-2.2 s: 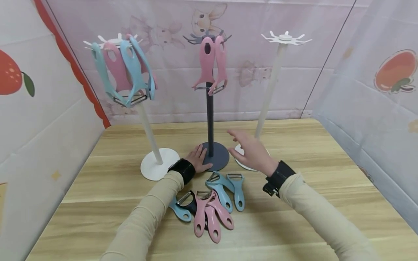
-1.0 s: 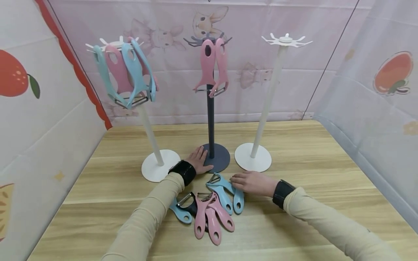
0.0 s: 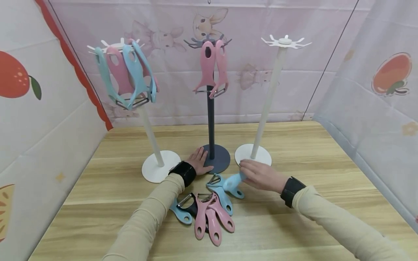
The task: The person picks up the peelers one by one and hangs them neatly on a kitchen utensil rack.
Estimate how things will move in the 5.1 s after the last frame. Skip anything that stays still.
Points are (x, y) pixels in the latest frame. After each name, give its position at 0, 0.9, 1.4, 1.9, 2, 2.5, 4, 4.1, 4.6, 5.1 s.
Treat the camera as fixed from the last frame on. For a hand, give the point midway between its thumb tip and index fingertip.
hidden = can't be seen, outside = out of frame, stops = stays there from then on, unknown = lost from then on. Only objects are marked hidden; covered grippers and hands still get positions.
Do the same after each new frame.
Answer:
light blue peeler: (236, 180) (242, 67) (229, 65) stops
light blue peeler: (227, 186) (227, 186) (227, 186) (227, 186) (227, 186) (227, 186) (229, 196) (228, 196) (233, 154) (244, 92)
right hand: (238, 173) (237, 77) (226, 73) (232, 91) (233, 96) (216, 154) (221, 188) (222, 187) (227, 152) (241, 96)

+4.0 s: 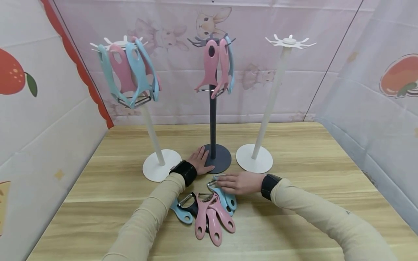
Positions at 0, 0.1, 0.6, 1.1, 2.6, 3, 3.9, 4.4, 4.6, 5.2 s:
light blue peeler: (230, 196) (229, 196) (234, 154) (247, 92) (225, 61) hidden hidden hidden hidden hidden
pink peeler: (201, 214) (201, 214) (201, 214) (201, 214) (201, 214) (201, 214) (201, 215) (205, 212) (205, 204) (205, 150)
right hand: (222, 188) (223, 186) (229, 151) (244, 95) (231, 112) (215, 150) (210, 159) unknown

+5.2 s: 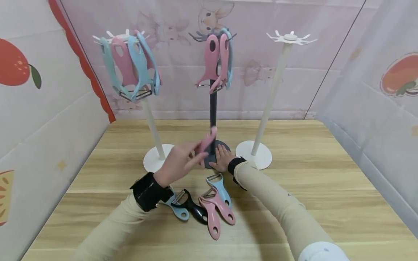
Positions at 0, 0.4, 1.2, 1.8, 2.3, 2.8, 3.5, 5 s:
pink peeler: (204, 145) (188, 80) (197, 63) stops
left hand: (203, 150) (190, 92) (196, 70) (188, 107) (193, 138) (193, 159) (182, 172) (186, 200)

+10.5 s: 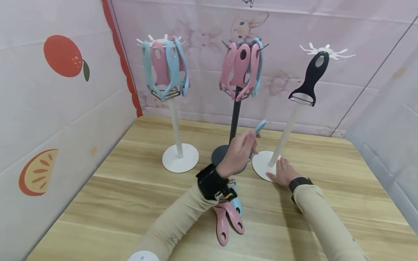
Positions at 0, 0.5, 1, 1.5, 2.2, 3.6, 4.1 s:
light blue peeler: (255, 136) (282, 82) (298, 65) (298, 72) stops
light blue peeler: (236, 203) (236, 203) (236, 203) (236, 203) (236, 203) (240, 192) (261, 151)
left hand: (255, 136) (281, 84) (291, 65) (290, 82) (251, 154) (235, 187) (258, 153)

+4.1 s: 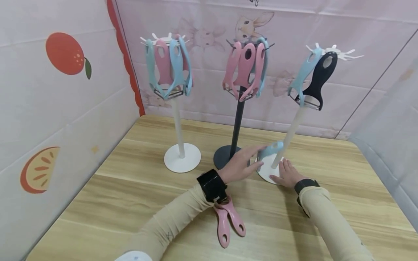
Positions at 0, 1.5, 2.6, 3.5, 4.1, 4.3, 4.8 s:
light blue peeler: (265, 153) (297, 65) (299, 70) stops
pink peeler: (234, 216) (234, 216) (234, 216) (234, 216) (237, 220) (233, 223) (240, 228)
left hand: (262, 154) (291, 71) (270, 129) (266, 172) stops
right hand: (272, 168) (272, 169) (272, 167) (278, 186) (225, 215) (224, 215) (234, 222)

